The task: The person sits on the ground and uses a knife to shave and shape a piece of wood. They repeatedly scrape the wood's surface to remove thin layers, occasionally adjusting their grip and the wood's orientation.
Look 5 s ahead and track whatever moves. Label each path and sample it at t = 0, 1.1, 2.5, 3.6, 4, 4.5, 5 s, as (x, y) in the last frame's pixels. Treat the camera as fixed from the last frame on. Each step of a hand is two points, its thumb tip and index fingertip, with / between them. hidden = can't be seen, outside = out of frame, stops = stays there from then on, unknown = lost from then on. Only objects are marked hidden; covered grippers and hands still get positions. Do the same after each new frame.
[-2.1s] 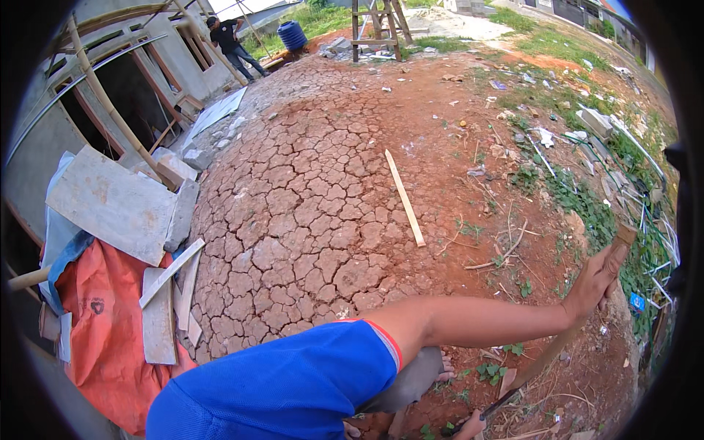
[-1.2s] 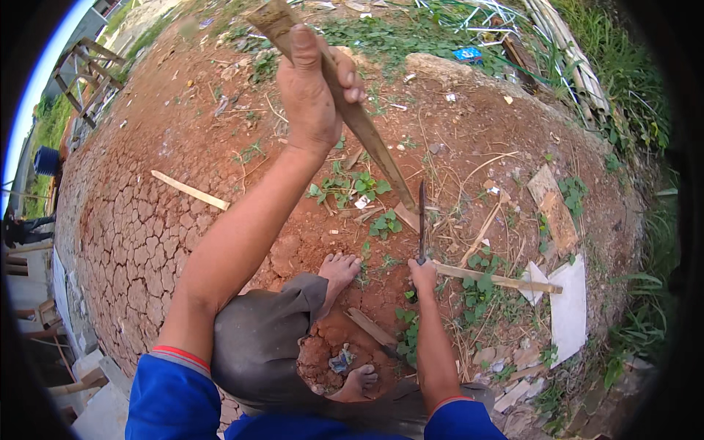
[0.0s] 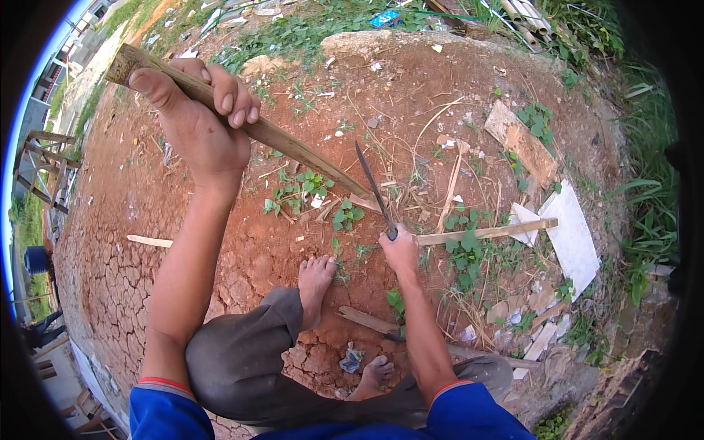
long dark machete knife: (376, 192) (379, 184) (380, 190) (378, 203) (378, 211) (374, 197) (375, 188)
flat wooden stake: (259, 130) (255, 138) (253, 148) (244, 151) (259, 148) (262, 145) (263, 136)
left hand: (130, 86)/(203, 80) (122, 95)/(182, 92) (118, 109)/(164, 105) (121, 111)/(161, 107) (159, 83)/(175, 86) (163, 83)/(180, 85) (182, 72)/(196, 72)
right hand: (380, 232)/(389, 228) (384, 224)/(392, 221) (379, 232)/(387, 230) (389, 242)/(398, 242) (379, 242)/(390, 236) (379, 240)/(388, 234) (385, 234)/(394, 225)

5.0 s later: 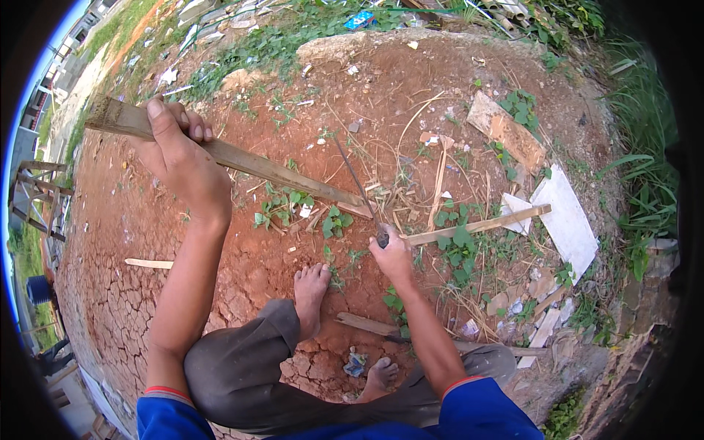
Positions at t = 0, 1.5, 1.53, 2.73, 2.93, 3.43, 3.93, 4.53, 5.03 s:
long dark machete knife: (361, 192) (370, 218) (369, 215) (364, 212) (367, 199) (361, 198) (365, 199) (380, 208) (378, 212)
flat wooden stake: (236, 158) (244, 207) (244, 207) (244, 201) (247, 210) (249, 210) (253, 215) (188, 229) (105, 244)
left hand: (152, 106)/(166, 103) (127, 202)/(150, 211) (127, 202)/(151, 211) (136, 186)/(149, 186) (148, 199)/(160, 201) (154, 200)/(166, 203) (155, 205)/(168, 207) (118, 241)/(128, 234) (111, 238)/(125, 255)
right hand: (375, 238)/(384, 227) (373, 239)/(382, 229) (375, 242)/(384, 233) (372, 245)/(382, 237) (375, 240)/(385, 230) (377, 244)/(385, 234) (377, 243)/(386, 234) (395, 247)/(400, 242) (384, 247)/(390, 250)

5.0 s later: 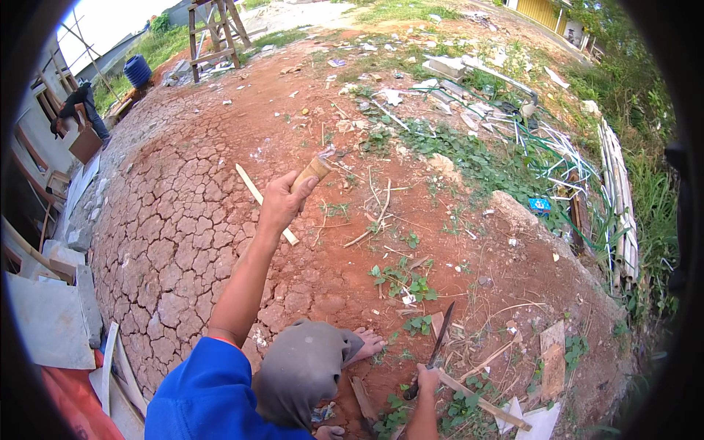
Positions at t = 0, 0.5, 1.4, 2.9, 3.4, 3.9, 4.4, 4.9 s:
long dark machete knife: (439, 341) (514, 295) (476, 405) (494, 419) (476, 389) (453, 332) (441, 352) (449, 337)
flat wooden stake: (311, 176) (342, 235) (334, 228) stops
flat wooden stake: (482, 403) (482, 403) (482, 403) (453, 283) (449, 268) (405, 257) stops
left hand: (317, 178)/(303, 195) (412, 300)/(414, 280) (379, 379)/(397, 335) (574, 341)/(583, 301) (558, 310)/(562, 282) (470, 228)/(453, 227) (468, 203)/(454, 206) (470, 226)/(475, 205)
right hand: (419, 365)/(420, 369) (473, 327)/(482, 320) (445, 412)/(454, 415) outside/(473, 439) (435, 414)/(452, 412) (424, 357)/(433, 355) (420, 369)/(427, 369) (420, 368)/(431, 365)

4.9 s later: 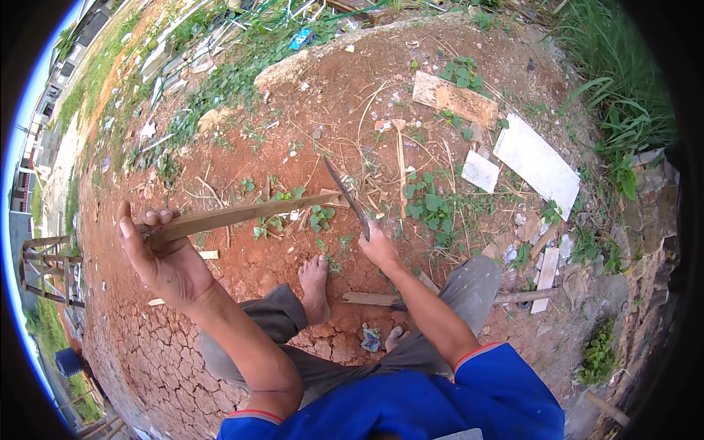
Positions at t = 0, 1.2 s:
long dark machete knife: (347, 196) (256, 206)
left hand: (120, 230)/(125, 203) (113, 200)/(123, 228)
right hand: (362, 238)/(369, 224) (316, 237)/(315, 224)

